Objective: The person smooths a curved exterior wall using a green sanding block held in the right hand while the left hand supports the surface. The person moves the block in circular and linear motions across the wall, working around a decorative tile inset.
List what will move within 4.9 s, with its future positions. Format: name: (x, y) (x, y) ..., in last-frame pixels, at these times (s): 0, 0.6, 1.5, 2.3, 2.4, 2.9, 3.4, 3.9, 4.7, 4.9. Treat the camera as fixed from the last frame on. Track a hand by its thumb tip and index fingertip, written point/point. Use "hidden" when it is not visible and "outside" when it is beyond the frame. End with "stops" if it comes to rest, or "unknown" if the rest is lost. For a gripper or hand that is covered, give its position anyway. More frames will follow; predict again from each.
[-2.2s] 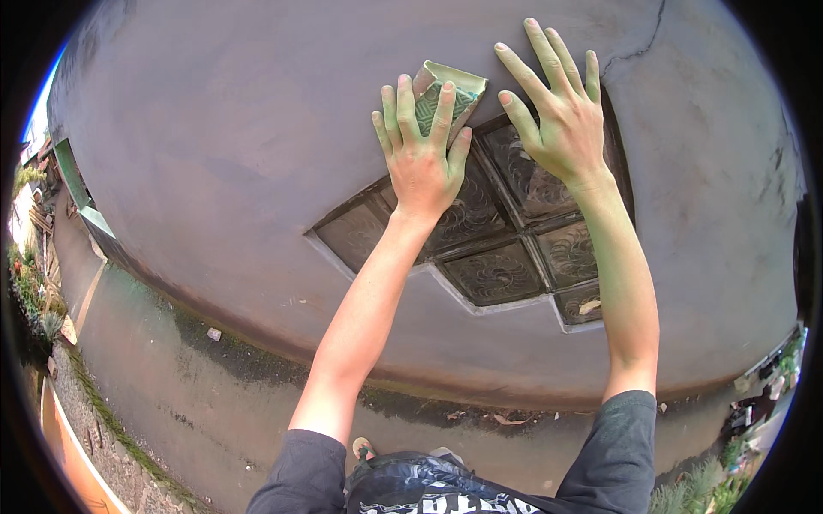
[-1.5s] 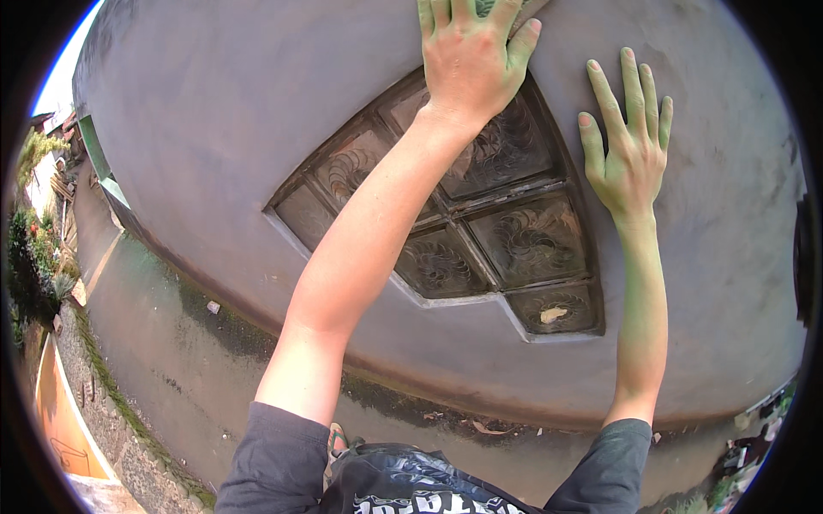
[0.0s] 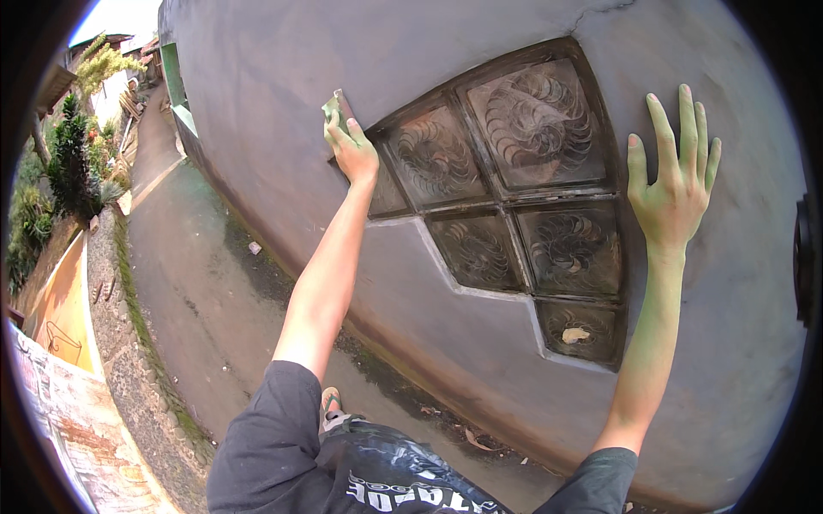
green sanding block: (339, 118) (405, 92) (314, 157) (375, 92) (468, 66) (301, 152) (396, 107) (367, 105) (310, 151) (350, 88)
left hand: (357, 116)/(337, 107) (412, 117)/(394, 85) (327, 157)/(309, 151) (394, 110)/(368, 85) (475, 105)/(460, 59) (318, 154)/(299, 144) (408, 135)/(376, 95) (348, 149)/(340, 117) (294, 156)/(289, 131) (294, 159)/(287, 131)
right hand: (639, 134)/(646, 95) (647, 142)/(659, 99) (660, 150)/(678, 112) (631, 137)/(676, 104) (640, 139)/(684, 111) (658, 156)/(694, 135) (366, 202)/(362, 176) (347, 111)/(383, 83) (305, 160)/(295, 141) (332, 111)/(332, 87)

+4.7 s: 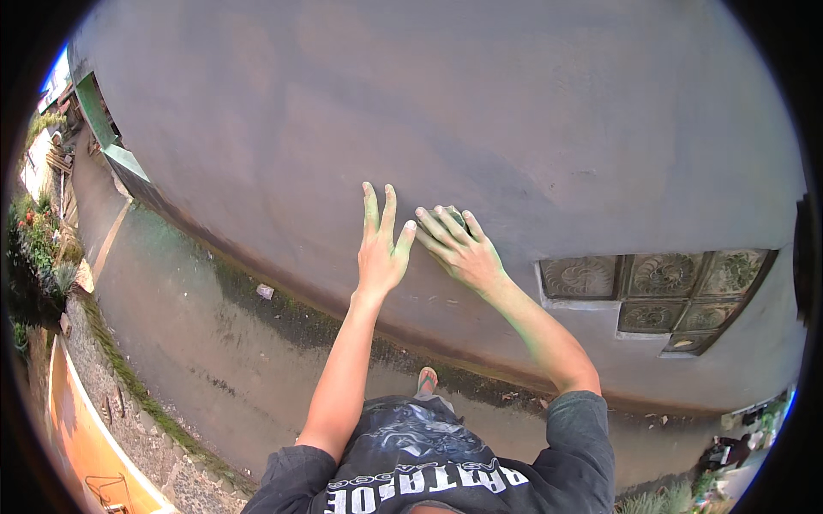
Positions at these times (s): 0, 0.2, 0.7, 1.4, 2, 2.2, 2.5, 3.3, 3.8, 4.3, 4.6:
green sanding block: (451, 222) (575, 161) (583, 201) (532, 252) (554, 252) (655, 235) (586, 252) (537, 242) (488, 235) (508, 212) (633, 173)
left hand: (416, 229)/(388, 185) (415, 232)/(386, 185) (408, 233)/(383, 186) (425, 224)/(376, 185) (453, 238)/(405, 187) (467, 241)/(410, 190) (462, 238)/(407, 194) (461, 239)/(419, 199) (457, 245)/(428, 198) (450, 239)/(425, 196) (442, 236)/(417, 195)
right hand: (435, 233)/(422, 209) (520, 179)/(536, 146) (528, 208)/(540, 186) (502, 244)/(521, 230) (519, 240)/(544, 227) (617, 218)/(653, 218) (553, 240)/(591, 227) (502, 247)/(520, 224) (465, 237)/(468, 217) (488, 222)/(489, 197) (575, 173)/(600, 145)

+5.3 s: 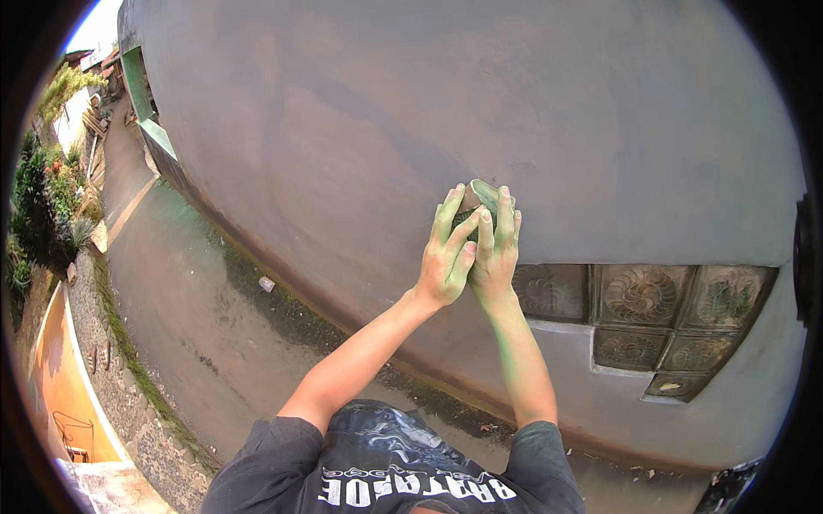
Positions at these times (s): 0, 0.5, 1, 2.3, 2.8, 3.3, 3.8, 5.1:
green sanding block: (477, 208) (487, 217) (466, 238) (464, 213) (484, 255) (497, 257) (508, 231) (304, 184)
left hand: (480, 247)/(475, 203) (505, 237)/(483, 213) (475, 245)/(483, 233) (466, 232)/(470, 217) (474, 253)/(487, 246) (485, 259)/(502, 254) (493, 250)/(503, 232) (334, 184)/(310, 179)
right hand: (466, 229)/(479, 208) (517, 242)/(512, 220) (508, 241)/(517, 219) (504, 255)/(513, 232) (486, 284)/(516, 246) (493, 294)/(534, 258) (484, 289)/(523, 253) (490, 262)/(533, 258)

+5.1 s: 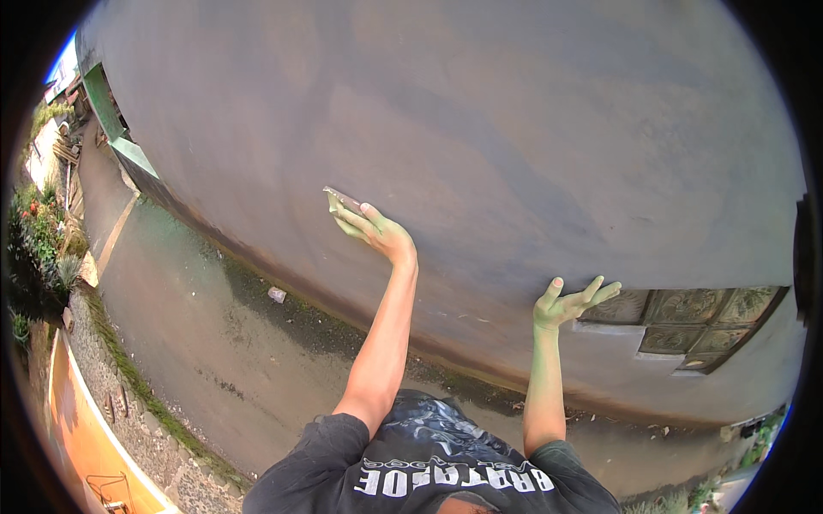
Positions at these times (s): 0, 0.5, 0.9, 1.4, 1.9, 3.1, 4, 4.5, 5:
green sanding block: (345, 206) (350, 180) (477, 202) (487, 219) (455, 209) (293, 104) (286, 98) (349, 56) (301, 123)
left hand: (385, 204)/(350, 198) (391, 192)/(359, 176) (470, 215)/(456, 185) (470, 226)/(479, 204) (438, 211)/(448, 193) (342, 118)/(314, 103) (337, 106)/(316, 89) (399, 86)/(379, 56) (339, 137)/(320, 117)
right hand: (563, 279)/(605, 275) (539, 269)/(592, 274) (520, 269)/(582, 274) (499, 262)/(567, 263) (501, 215)/(559, 209) (480, 177)/(499, 145) (468, 201)/(481, 172) (495, 207)/(528, 188) (495, 212)/(529, 194)

